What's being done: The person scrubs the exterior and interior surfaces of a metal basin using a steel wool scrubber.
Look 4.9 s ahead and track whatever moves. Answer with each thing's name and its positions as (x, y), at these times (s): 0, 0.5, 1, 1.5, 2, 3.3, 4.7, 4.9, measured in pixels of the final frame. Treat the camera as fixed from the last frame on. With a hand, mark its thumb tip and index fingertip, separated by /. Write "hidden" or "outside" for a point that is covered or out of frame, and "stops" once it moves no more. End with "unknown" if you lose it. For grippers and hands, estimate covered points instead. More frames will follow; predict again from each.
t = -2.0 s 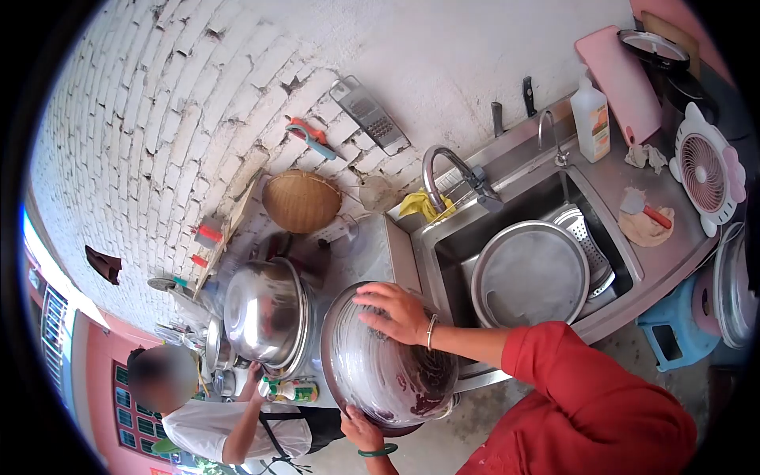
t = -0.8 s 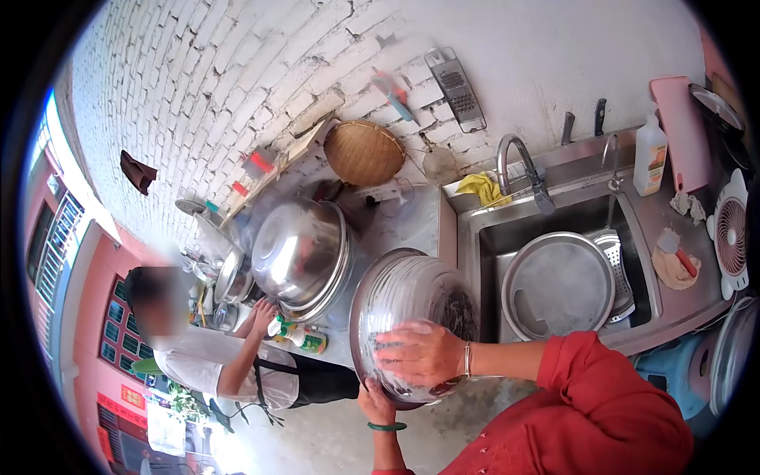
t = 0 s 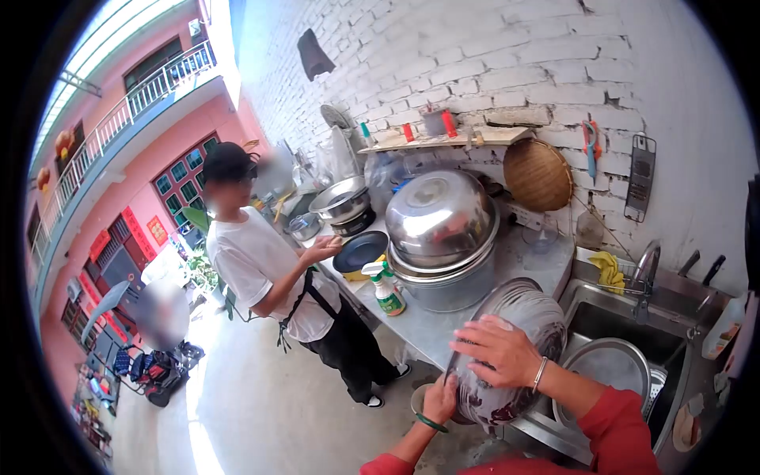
large metal basin: (513, 350) (525, 380) (531, 380) (527, 386) (520, 387) (563, 361) (512, 360) (514, 358)
steel wool scrubber: (536, 342) (484, 389) (589, 301) (563, 320) (495, 383) hidden (545, 329) (558, 310)
left hand: (454, 377)/(454, 374) (477, 385)/(475, 384) (484, 403)/(477, 404) (476, 402)/(475, 397) (484, 386)/(484, 383) (499, 403)/(502, 399) (457, 395)/(454, 397) (458, 393)/(452, 394)
right hand: (474, 364)/(457, 344) (475, 372)/(485, 369) (578, 279)/(576, 294) (550, 290)/(555, 304) (484, 353)/(495, 354) (513, 373)/(530, 373) (546, 307)/(540, 303) (556, 298)/(548, 298)

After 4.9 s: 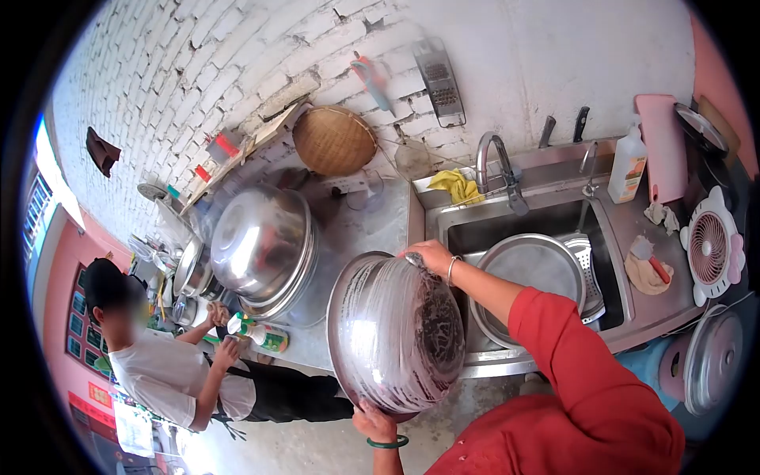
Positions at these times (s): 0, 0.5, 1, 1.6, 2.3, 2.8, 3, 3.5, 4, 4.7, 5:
large metal basin: (395, 335) (392, 338) (394, 339) (391, 334) (386, 332) (422, 296) (468, 305) (488, 330) (491, 338) (484, 338) (481, 337)
steel wool scrubber: (414, 260) (364, 337) hidden hidden (439, 277) (461, 367) (490, 346) (567, 280) (565, 307) (488, 292) (487, 291)
left hand: (362, 400)/(364, 399) (357, 398)/(362, 400) (358, 398)/(365, 401) (354, 393)/(362, 394) (342, 392)/(348, 392) (400, 363)/(401, 366) (447, 371)/(449, 365) (490, 399)/(496, 392) (446, 381)/(426, 367) (439, 377)/(424, 364) (440, 378)/(426, 362)
right hand: (404, 252)/(397, 255) (351, 318)/(346, 309) (344, 314)/(351, 303) (377, 252)/(387, 253) (435, 271)/(424, 277) (458, 333)/(436, 338) (508, 309)/(486, 314) (559, 254)/(546, 264) (555, 306)/(551, 299) (489, 320)/(482, 298) (469, 313)/(478, 296)

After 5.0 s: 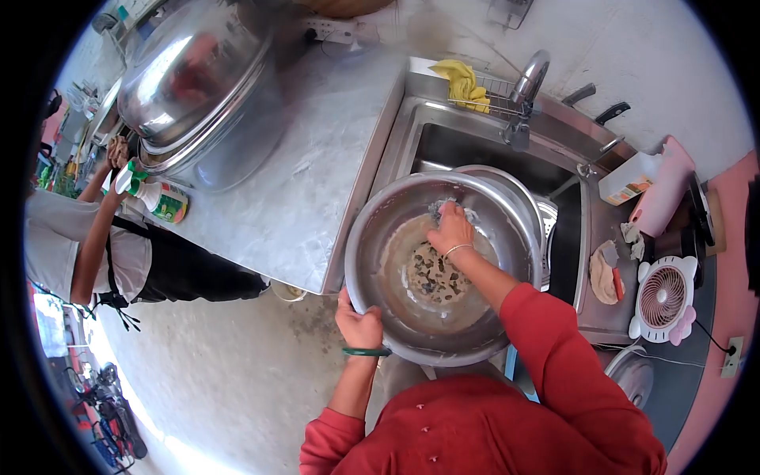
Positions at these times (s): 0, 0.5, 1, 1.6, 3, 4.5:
steel wool scrubber: (454, 214) (444, 210) (483, 275) (454, 239) (506, 286) (485, 350)
left hand: (375, 307)/(361, 281) (377, 306)/(362, 278) (372, 307)/(362, 281) (373, 306)/(360, 280) (373, 306)/(365, 279) (376, 261)/(371, 248)
right hand: (424, 232)/(440, 216) (444, 230)/(449, 212) (487, 271)/(478, 263) (454, 243)/(448, 230) (512, 281)/(499, 270) (502, 363)/(482, 339)

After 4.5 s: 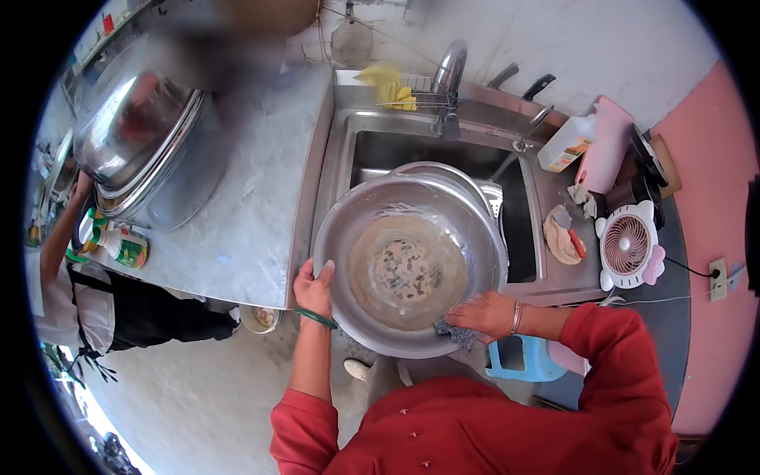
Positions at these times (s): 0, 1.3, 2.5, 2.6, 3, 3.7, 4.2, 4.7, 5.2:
large metal basin: (408, 266) (418, 261) (400, 249) (396, 250) (399, 257) stops
steel wool scrubber: (458, 331) (435, 326) (344, 266) (379, 315) (364, 226) (348, 271) (381, 216) (417, 222) (425, 274)
left hand: (332, 267)/(325, 256) (340, 294)/(321, 265) (338, 300)/(309, 273) (333, 302)/(305, 276) (332, 302)/(304, 273) (337, 309)/(309, 281) (336, 311)/(305, 282) (338, 315)/(306, 287) (342, 322)/(310, 296)
right hand: (479, 340)/(453, 321) (448, 335)/(434, 322) (345, 274)/(343, 260) (386, 321)/(373, 312) (363, 228)/(359, 215) (357, 272)/(346, 261) (381, 231)/(382, 216) (424, 232)/(414, 218) (436, 279)/(421, 274)

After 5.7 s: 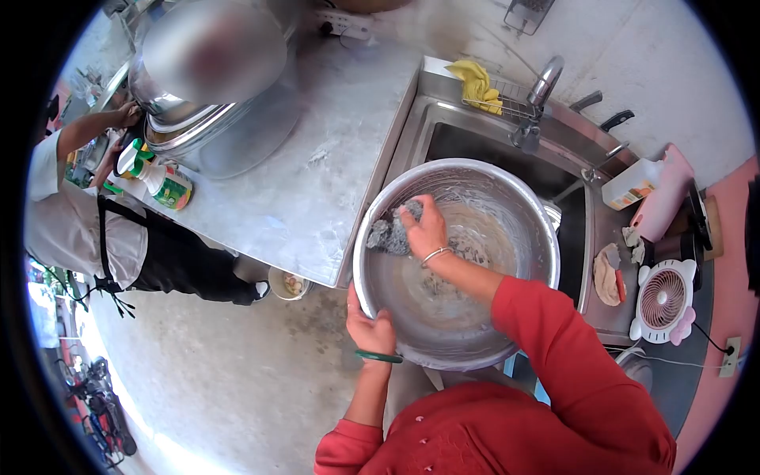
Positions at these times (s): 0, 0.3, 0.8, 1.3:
large metal basin: (456, 264) (467, 272) (485, 281) (486, 278)
steel wool scrubber: (392, 232) (365, 299) (375, 290) (551, 236)
left hand: (383, 311)/(359, 281) (395, 306)/(383, 293) (402, 297)/(402, 290) (417, 288)/(407, 263)
right hand: (404, 209)/(414, 201) (379, 276)/(373, 261) (382, 294)/(377, 275) (546, 251)/(560, 239)

